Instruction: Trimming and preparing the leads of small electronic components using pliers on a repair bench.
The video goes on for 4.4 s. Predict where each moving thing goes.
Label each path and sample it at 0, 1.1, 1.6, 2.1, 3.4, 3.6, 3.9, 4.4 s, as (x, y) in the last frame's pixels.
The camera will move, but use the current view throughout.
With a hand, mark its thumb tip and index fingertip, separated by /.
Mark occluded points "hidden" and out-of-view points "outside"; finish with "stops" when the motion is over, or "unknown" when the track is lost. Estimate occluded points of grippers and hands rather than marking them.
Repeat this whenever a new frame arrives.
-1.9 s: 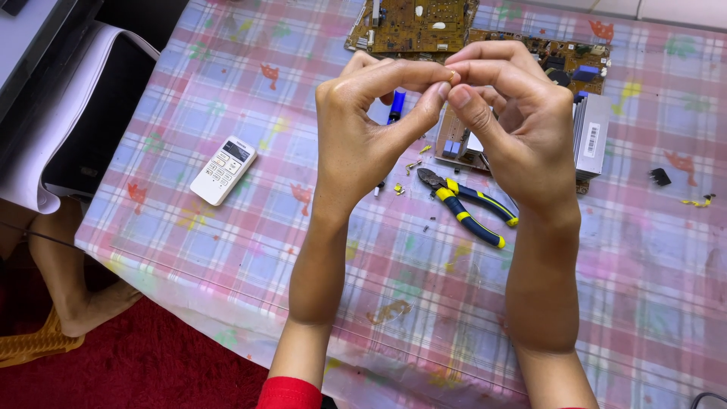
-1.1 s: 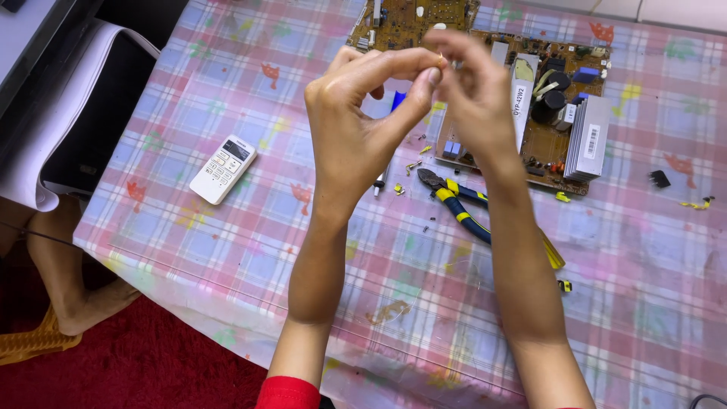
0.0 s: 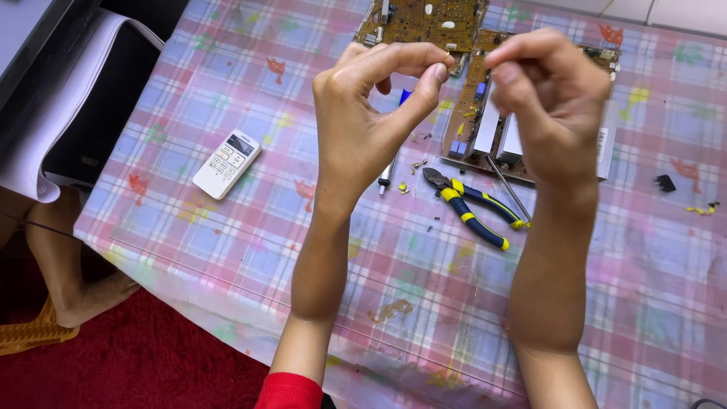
tiny component with thin copper wire: (449, 65) (475, 98) (429, 69) (435, 71) (468, 88) (467, 85) (470, 79) (471, 74)
left hand: (436, 67)/(447, 67) (478, 105)/(470, 109) (425, 73)/(426, 83) (432, 73)/(429, 84) (467, 88)/(467, 106) (472, 97)/(467, 90) (472, 89)/(468, 91) (469, 76)/(458, 91)
right hand: (496, 63)/(489, 63) (471, 93)/(504, 85) (601, 47)/(627, 30) (663, 43)/(708, 21) (476, 74)/(474, 85) (474, 68)/(479, 75) (481, 61)/(487, 73) (504, 59)/(502, 61)

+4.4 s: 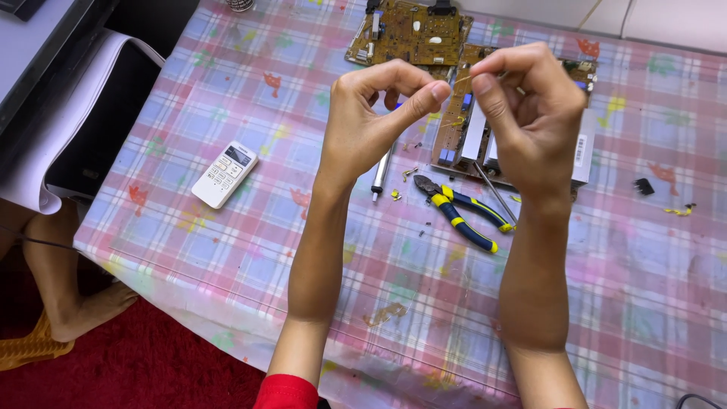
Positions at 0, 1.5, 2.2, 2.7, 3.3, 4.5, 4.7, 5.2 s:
tiny component with thin copper wire: (450, 85) (459, 104) (454, 107) (466, 104) (456, 93) (467, 115) (468, 115) (458, 125)
left hand: (447, 87)/(438, 101) (457, 105)/(450, 123) (458, 107)/(447, 135) (461, 113)/(465, 120) (448, 99)/(455, 98) (467, 117)/(464, 133) (470, 118)/(464, 135) (452, 130)/(451, 135)
right hand: (478, 72)/(478, 74) (460, 102)/(463, 94) (449, 107)/(462, 111) (469, 91)/(474, 93) (448, 101)/(458, 104) (478, 86)/(477, 110) (476, 82)/(480, 111) (471, 89)/(476, 98)

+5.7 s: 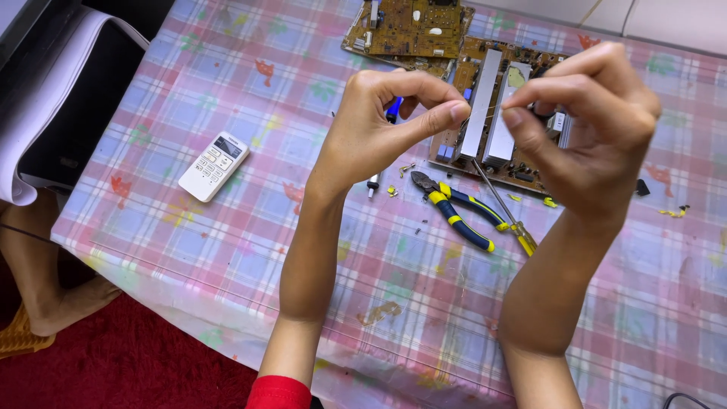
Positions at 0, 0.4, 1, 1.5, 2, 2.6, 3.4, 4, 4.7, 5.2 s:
tiny component with thin copper wire: (469, 107) (475, 113) (465, 80) (482, 80) (477, 58) (472, 53) (481, 89) (493, 119) (469, 63) (475, 74)
left hand: (468, 107)/(464, 116) (475, 118)/(467, 135) (458, 87)/(461, 92) (474, 88)/(478, 92) (470, 71)/(480, 59) (462, 59)/(463, 42) (482, 94)/(479, 89) (489, 121)/(486, 126) (452, 75)/(465, 64) (470, 83)/(474, 79)
right hand: (505, 95)/(516, 97) (480, 93)/(493, 100) (482, 83)/(471, 83) (483, 84)/(482, 94) (483, 67)/(481, 66) (460, 83)/(458, 65) (480, 99)/(495, 105) (516, 66)/(519, 81) (461, 91)/(457, 84) (469, 98)/(471, 105)

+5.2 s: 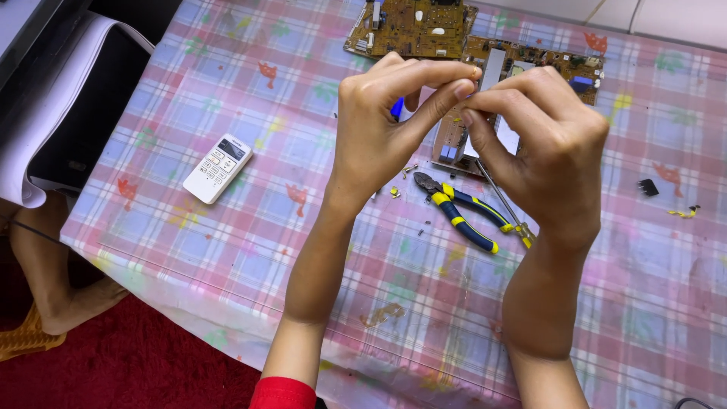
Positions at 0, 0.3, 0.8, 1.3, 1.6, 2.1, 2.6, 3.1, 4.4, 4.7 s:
tiny component with thin copper wire: (475, 76) (477, 93) (484, 120) (463, 77) (464, 65) (479, 104) (478, 119) (456, 64) (461, 101) (468, 102)
left hand: (469, 85)/(474, 81) (473, 99)/(475, 98) (480, 119)/(481, 124) (453, 87)/(466, 84) (456, 76)/(465, 72) (475, 112)/(481, 108) (473, 122)/(473, 127) (445, 73)/(453, 67) (458, 107)/(458, 115) (461, 102)/(468, 111)
right hand: (469, 100)/(471, 107) (495, 82)/(502, 95) (514, 67)/(520, 87) (462, 86)/(469, 99) (453, 105)/(457, 109) (474, 107)/(495, 111) (494, 79)/(506, 98) (430, 101)/(441, 106) (464, 92)/(476, 91) (473, 87)/(479, 90)

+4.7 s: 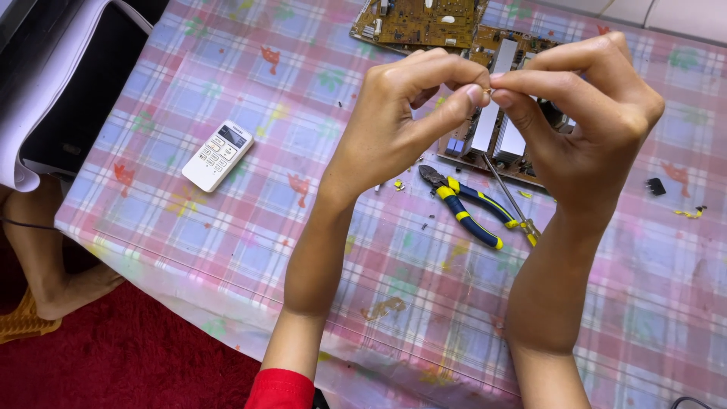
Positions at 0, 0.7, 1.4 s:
tiny component with thin copper wire: (487, 92) (469, 71) (470, 63)
left hand: (481, 92)/(488, 101) (460, 71)/(468, 87) (460, 65)/(470, 77)
right hand: (493, 76)/(499, 80) (506, 65)/(515, 52) (491, 71)/(503, 39)

